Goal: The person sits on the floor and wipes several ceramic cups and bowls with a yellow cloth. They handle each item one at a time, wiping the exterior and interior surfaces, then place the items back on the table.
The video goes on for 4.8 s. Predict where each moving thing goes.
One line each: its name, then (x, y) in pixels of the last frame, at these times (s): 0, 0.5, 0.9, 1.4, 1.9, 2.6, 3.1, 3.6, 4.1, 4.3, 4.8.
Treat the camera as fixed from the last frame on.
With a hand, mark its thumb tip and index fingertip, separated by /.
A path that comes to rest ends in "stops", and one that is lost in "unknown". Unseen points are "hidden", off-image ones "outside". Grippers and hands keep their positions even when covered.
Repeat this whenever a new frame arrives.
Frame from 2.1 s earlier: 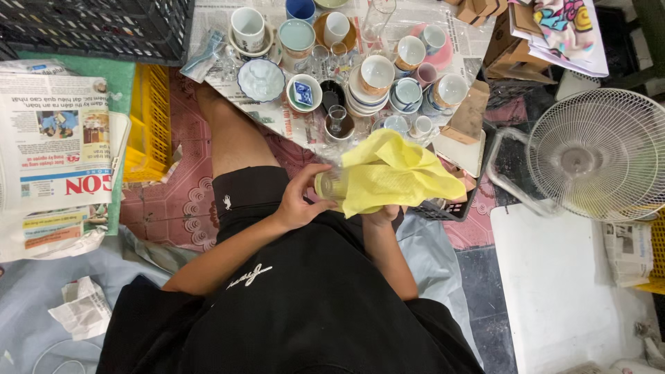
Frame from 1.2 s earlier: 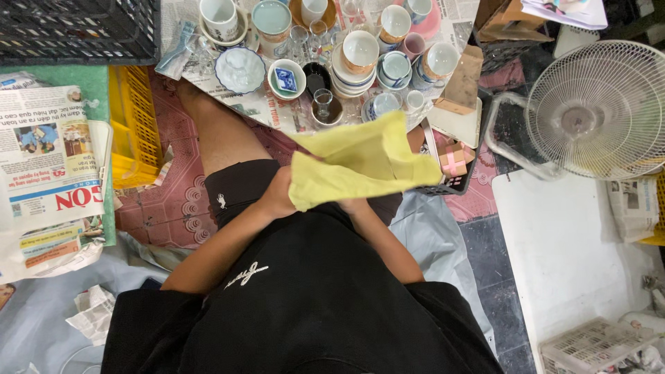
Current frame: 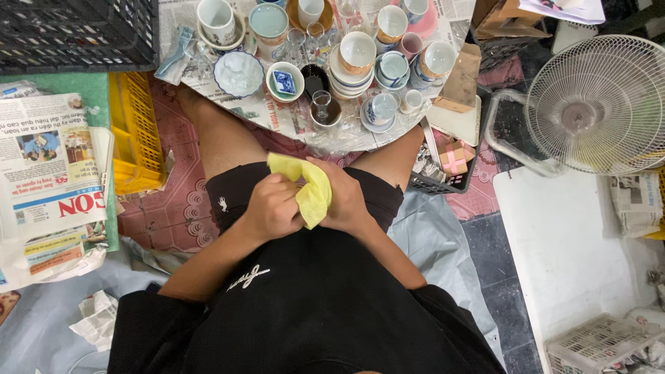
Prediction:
yellow cloth: (310, 187) (308, 207) (315, 188) (314, 210) (318, 228) (295, 188) (315, 221) (300, 191) (297, 168) (294, 182) (293, 205)
tall clear glass: hidden hidden (294, 192) (292, 170) hidden hidden hidden hidden hidden hidden hidden
left hand: (318, 209)/(306, 198) (292, 208)/(292, 204) (290, 203)/(295, 194) (281, 191)/(291, 182) (302, 215)/(300, 212) (297, 188)/(299, 177) (317, 238)/(296, 234) (303, 196)/(295, 191) (296, 182)/(295, 179) (306, 197)/(311, 187) (299, 229)/(310, 212)
right hand: (302, 204)/(311, 159) (317, 235)/(295, 206) (337, 198)/(345, 165) (333, 209)/(347, 183) (321, 233)/(317, 195) (299, 209)/(305, 162) (340, 236)/(309, 226) (308, 219)/(289, 184) (300, 186)/(309, 149) (300, 190)/(308, 153) (314, 251)/(285, 218)

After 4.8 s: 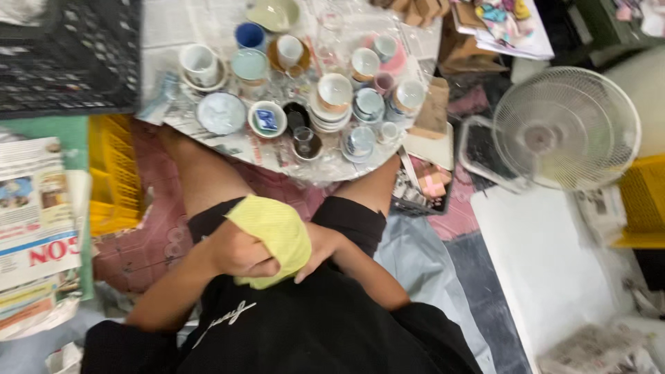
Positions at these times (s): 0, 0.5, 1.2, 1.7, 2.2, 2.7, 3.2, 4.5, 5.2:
yellow cloth: (275, 235) (281, 217) (267, 209) (276, 231) (277, 225) (287, 211) (273, 219) (283, 217) (283, 214)
left hand: (282, 258)/(292, 240) (279, 225)/(283, 216) (278, 223)/(285, 211) (266, 227)/(257, 239) (279, 217)/(266, 224) (302, 225)/(302, 213) (288, 232)/(293, 223) (277, 201)/(268, 210) (269, 162)/(270, 178)
right hand: (299, 279)/(268, 248) (286, 252)/(270, 210) (277, 239)/(275, 192) (299, 265)/(268, 248) (285, 249)/(265, 215) (281, 231)/(280, 190) (282, 250)/(275, 197) (279, 237)/(274, 193) (295, 223)/(285, 198)

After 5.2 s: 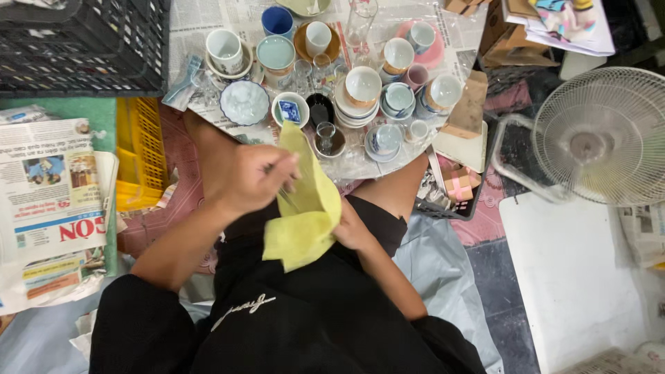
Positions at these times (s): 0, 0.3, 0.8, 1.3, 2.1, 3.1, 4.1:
yellow cloth: (306, 208) (339, 207) (337, 178) (320, 151) (308, 116) (302, 99) (326, 119)
tall clear glass: (295, 189) (300, 129) (277, 13) outside outside outside hidden
blue ceramic cup: (277, 22) (277, 22) (277, 22) (277, 22) (277, 22) (277, 22) (264, 69)
left hand: (296, 159)/(296, 174) (278, 75)/(279, 103) outside outside outside (292, 13)/(276, 1) (228, 37)/(255, 30)
right hand: (318, 219)/(309, 191) (334, 193)/(324, 171) (337, 156)/(324, 145) (321, 133)/(303, 131) (334, 117)/(316, 127) (324, 107)/(312, 107) (329, 147)/(327, 130)

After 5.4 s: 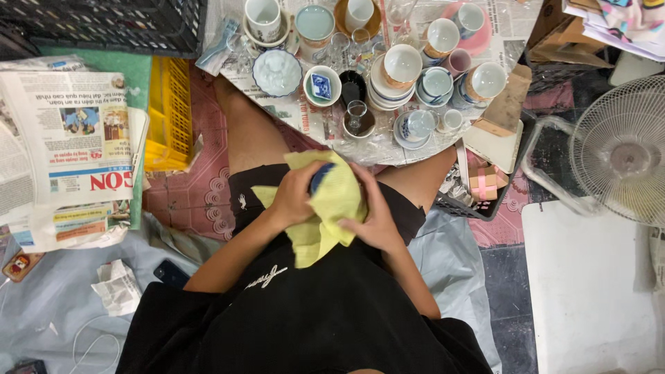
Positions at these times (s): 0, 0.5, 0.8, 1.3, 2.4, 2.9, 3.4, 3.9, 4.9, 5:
yellow cloth: (324, 208) (345, 214) (340, 222) (341, 239) (322, 196) (325, 199) (324, 198) (330, 195) stops
blue ceramic cup: (323, 182) (336, 200) (336, 203) (329, 220) (322, 174) (327, 194) hidden hidden hidden hidden
left hand: (337, 198)/(330, 166) (344, 228)/(340, 177) (340, 233)/(340, 180) (324, 256)/(346, 197) (333, 183)/(331, 167) (338, 185)/(342, 178) (332, 186)/(342, 183) (326, 171)/(337, 176) stops
right hand: (338, 218)/(352, 165) (330, 224)/(342, 189) (333, 232)/(331, 202) (350, 255)/(321, 214) (345, 185)/(355, 158) (350, 200)/(347, 189) (342, 205)/(346, 196) (349, 200)/(349, 192) stops

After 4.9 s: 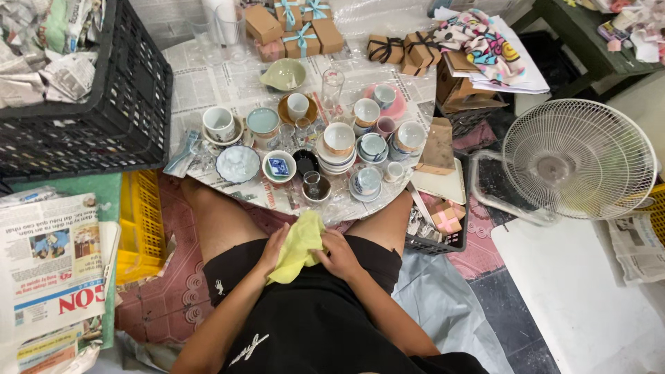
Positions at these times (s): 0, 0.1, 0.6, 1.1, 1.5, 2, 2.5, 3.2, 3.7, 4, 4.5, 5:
left hand: (286, 226)/(301, 230) (288, 226)/(302, 231) (301, 241)/(298, 223) (285, 228)/(301, 238) (291, 235)/(300, 242) (294, 241)/(298, 221) (287, 230)/(300, 236) (299, 244)/(297, 220) (287, 230)/(302, 241) (294, 237)/(301, 241) (297, 243)/(298, 223) (293, 242)/(298, 234)
right hand: (314, 252)/(313, 238) (313, 248)/(311, 239) (319, 238)/(314, 234) (322, 236)/(316, 230) (321, 237)/(316, 232) (322, 235)/(317, 231) (315, 243)/(313, 235) (318, 237)/(314, 231) (318, 239)/(316, 232) (320, 236)/(316, 232) (321, 235)/(319, 236) (311, 246)/(308, 244)

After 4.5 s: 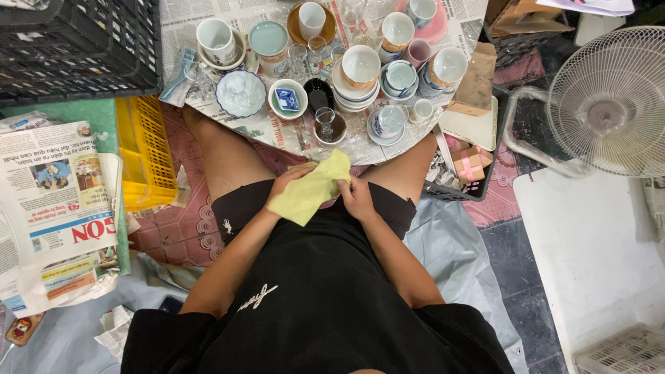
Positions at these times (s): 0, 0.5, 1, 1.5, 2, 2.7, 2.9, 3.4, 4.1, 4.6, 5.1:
yellow cloth: (311, 189) (304, 194) (319, 188) (331, 182) (334, 187) (334, 179) (337, 177) (335, 163) (320, 175) (335, 185) (339, 181)
left hand: (313, 187)/(315, 166) (308, 184)/(314, 175) (311, 186)/(317, 168) (311, 187)/(314, 172) (309, 187)/(313, 171) (307, 184)/(308, 168) (309, 185)/(310, 170) (295, 170)/(306, 170) (299, 178)/(308, 176) (313, 192)/(315, 175) (312, 189)/(317, 172)
right hand: (339, 180)/(337, 181) (328, 192)/(324, 189) (346, 179)/(335, 184) (338, 175)/(346, 171) (348, 174)/(351, 165) (334, 190)/(331, 185) (330, 193)/(329, 190) (337, 193)/(338, 167) (323, 200)/(330, 177) (330, 192)/(327, 190) (337, 190)/(335, 180)

